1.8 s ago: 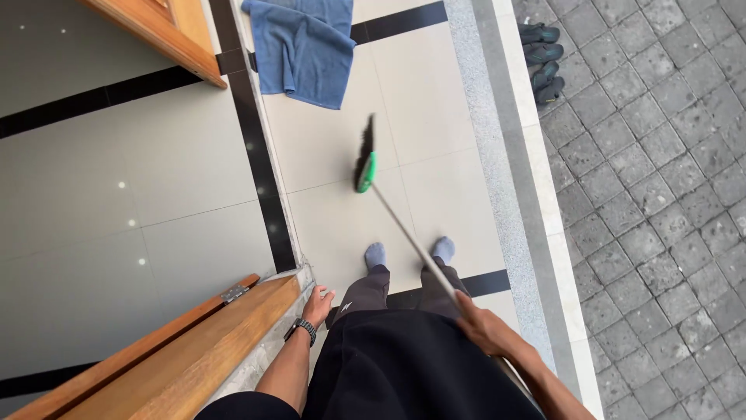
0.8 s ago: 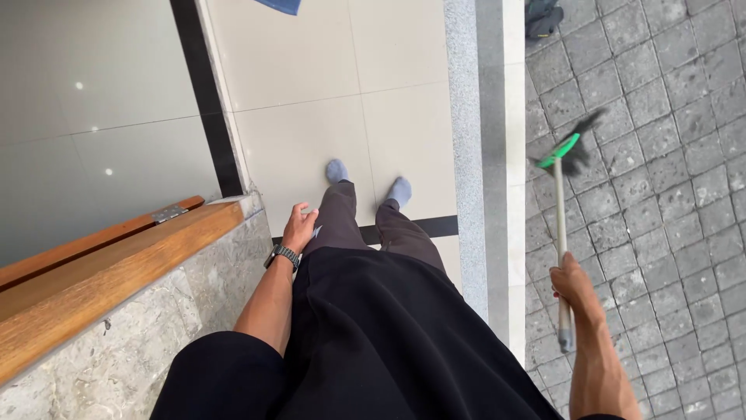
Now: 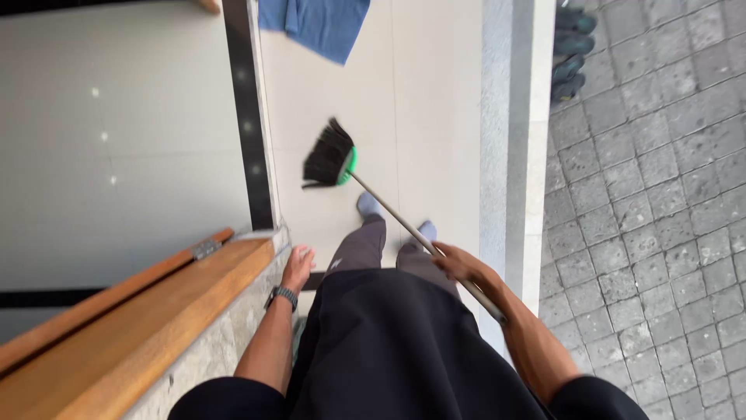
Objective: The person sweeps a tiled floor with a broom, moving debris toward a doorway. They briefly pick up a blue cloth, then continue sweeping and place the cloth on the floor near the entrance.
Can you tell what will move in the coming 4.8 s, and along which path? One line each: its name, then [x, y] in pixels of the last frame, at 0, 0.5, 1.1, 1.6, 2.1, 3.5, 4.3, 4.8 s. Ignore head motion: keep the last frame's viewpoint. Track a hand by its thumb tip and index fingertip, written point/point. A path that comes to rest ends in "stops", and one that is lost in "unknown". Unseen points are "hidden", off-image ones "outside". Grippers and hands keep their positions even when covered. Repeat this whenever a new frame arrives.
green broom with black bristles: [390, 211] [551, 191] [326, 173] [567, 167] [510, 97] [551, 137] [322, 40] [557, 82]
left hand: [314, 249]/[307, 246] [313, 206]/[312, 204] [299, 195]/[299, 195] [371, 175]/[365, 176] [360, 167]/[357, 171] [361, 123]/[357, 128] [311, 128]/[309, 134] [316, 94]/[315, 102]
right hand: [433, 259]/[431, 242] [530, 253]/[537, 249] [374, 214]/[368, 195] [597, 233]/[598, 221] [551, 182]/[554, 159] [575, 192]/[575, 183] [370, 87]/[366, 81] [552, 138]/[558, 139]

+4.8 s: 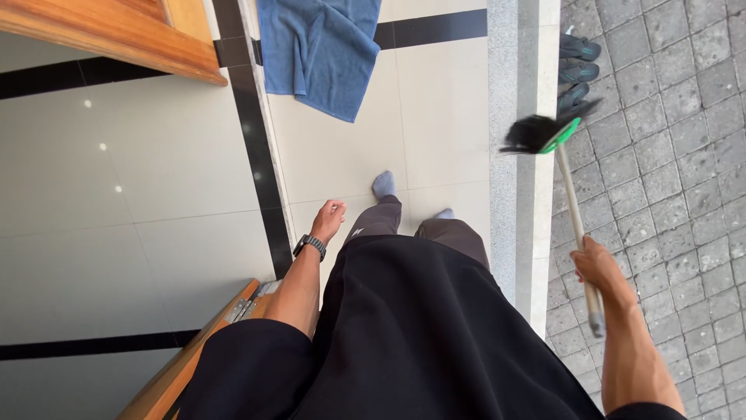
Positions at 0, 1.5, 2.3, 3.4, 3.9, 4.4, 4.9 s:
green broom with black bristles: [571, 195] [396, 254] [501, 235] [528, 253] [491, 185] [460, 148] [514, 28]
left hand: [344, 204]/[342, 205] [371, 340]/[369, 338] [386, 329]/[381, 327] [373, 298]/[369, 296] [357, 251]/[354, 250] [314, 194]/[307, 188] [345, 171]/[338, 176]
right hand: [567, 252]/[572, 247] [445, 284]/[435, 266] [540, 286]/[534, 282] [579, 304]/[578, 301] [539, 259]/[542, 243] [511, 200]/[512, 199] [556, 108]/[552, 109]

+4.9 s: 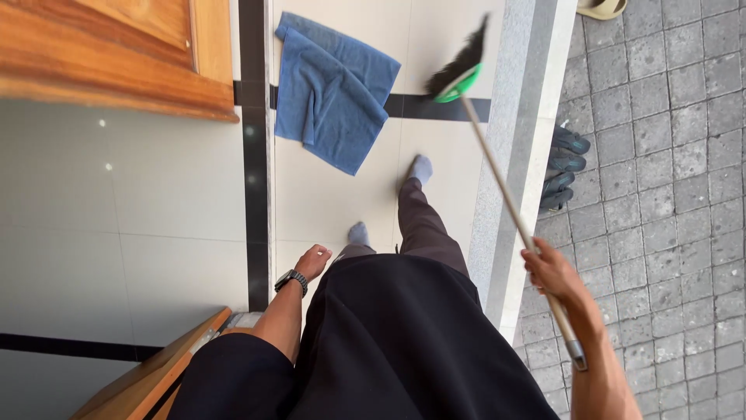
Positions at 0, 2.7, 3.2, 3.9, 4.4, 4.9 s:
green broom with black bristles: [497, 173] hidden hidden [432, 146] [473, 103] [377, 111]
blue cloth: [333, 91] [313, 119] [311, 100] [208, 83] [198, 84] [246, 190]
left hand: [330, 248]/[324, 249] [372, 65]/[361, 74] [302, 51]/[302, 55] [123, 14]/[115, 21] [90, 52]/[83, 48] [191, 186]/[186, 179]

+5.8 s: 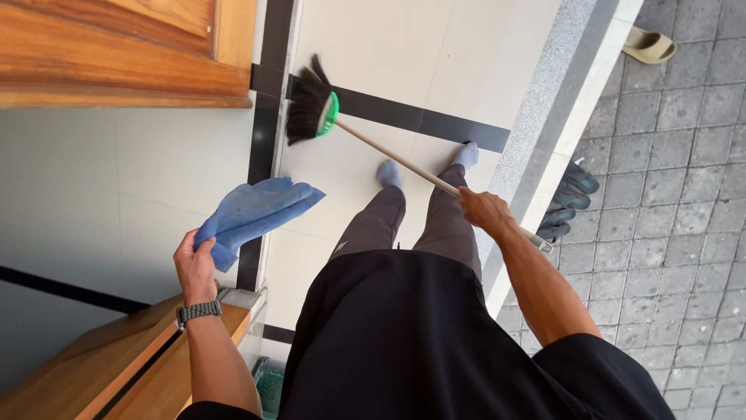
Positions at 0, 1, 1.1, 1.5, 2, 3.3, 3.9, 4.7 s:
green broom with black bristles: [396, 157] [428, 206] [438, 208] [597, 273] [398, 171] [576, 106] [544, 7] outside
blue cloth: [256, 212] [293, 185] [295, 192] [292, 222] [294, 202] [315, 126] [347, 81] [315, 4]
left hand: [210, 238]/[210, 229] [249, 205]/[249, 193] [246, 212]/[244, 200] [258, 243]/[253, 231] [261, 224]/[255, 212] [283, 146]/[275, 137] [308, 103]/[298, 96] [280, 30]/[275, 28]
right hand: [464, 205]/[464, 202] [495, 277]/[496, 263] [500, 281]/[500, 267] [631, 358]/[630, 357] [465, 218]/[467, 214] [654, 172]/[651, 185] [639, 74]/[636, 81] outside

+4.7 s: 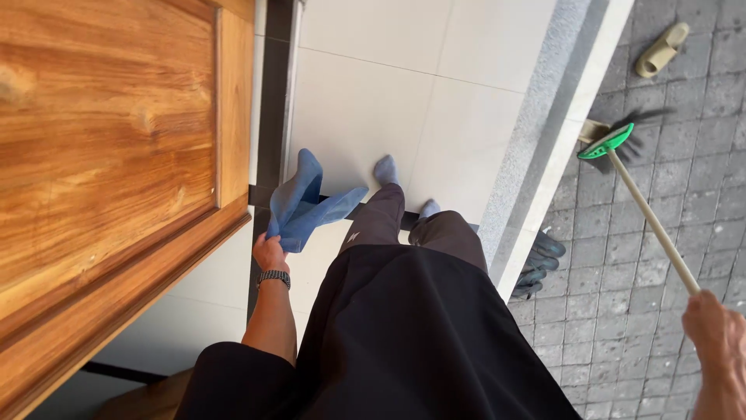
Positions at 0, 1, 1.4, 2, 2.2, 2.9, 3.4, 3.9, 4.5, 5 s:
green broom with black bristles: [650, 218] [349, 174] [416, 60] [511, 39] [637, 79] [421, 129] [633, 187] [485, 36] [662, 40] outside
blue cloth: [303, 205] [295, 383] [280, 304] [287, 195] [293, 163] [266, 85] [298, 72] [327, 83] stops
left hand: [278, 239]/[273, 230] outside [256, 367]/[247, 365] [258, 205]/[246, 199] [261, 149]/[252, 142] [241, 71]/[235, 52] [252, 45]/[251, 28] [332, 148]/[332, 149] [390, 77]/[385, 81] [391, 50]/[386, 57]
right hand: [692, 294]/[697, 304] [413, 153]/[410, 150] [502, 69]/[514, 75] [597, 76]/[598, 86] [729, 139]/[724, 148] [506, 171]/[508, 173] [673, 252]/[674, 266] [552, 124]/[551, 128] outside/[736, 112] [611, 18]/[609, 24]

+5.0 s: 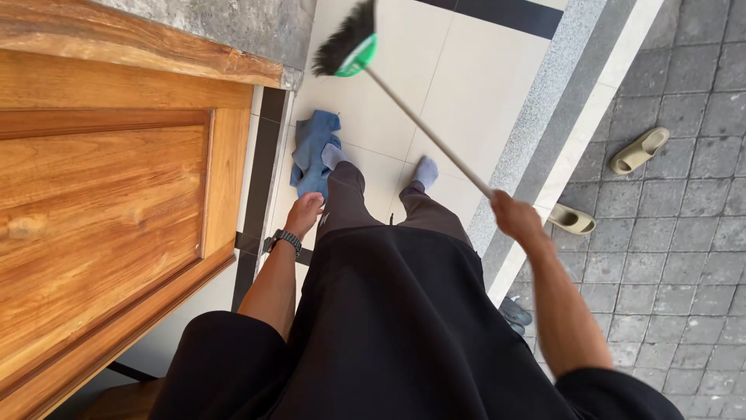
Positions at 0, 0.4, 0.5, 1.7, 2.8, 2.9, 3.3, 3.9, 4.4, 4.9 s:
green broom with black bristles: [427, 131] [441, 118] [509, 145] [624, 62] outside outside outside outside outside outside
left hand: [320, 198]/[321, 197] [298, 192]/[300, 191] [294, 196]/[298, 197] [350, 45]/[342, 46] outside outside outside outside outside outside
right hand: [494, 204]/[498, 203] [499, 184]/[503, 184] [564, 220]/[569, 218] [673, 140]/[673, 146] outside outside outside outside outside outside

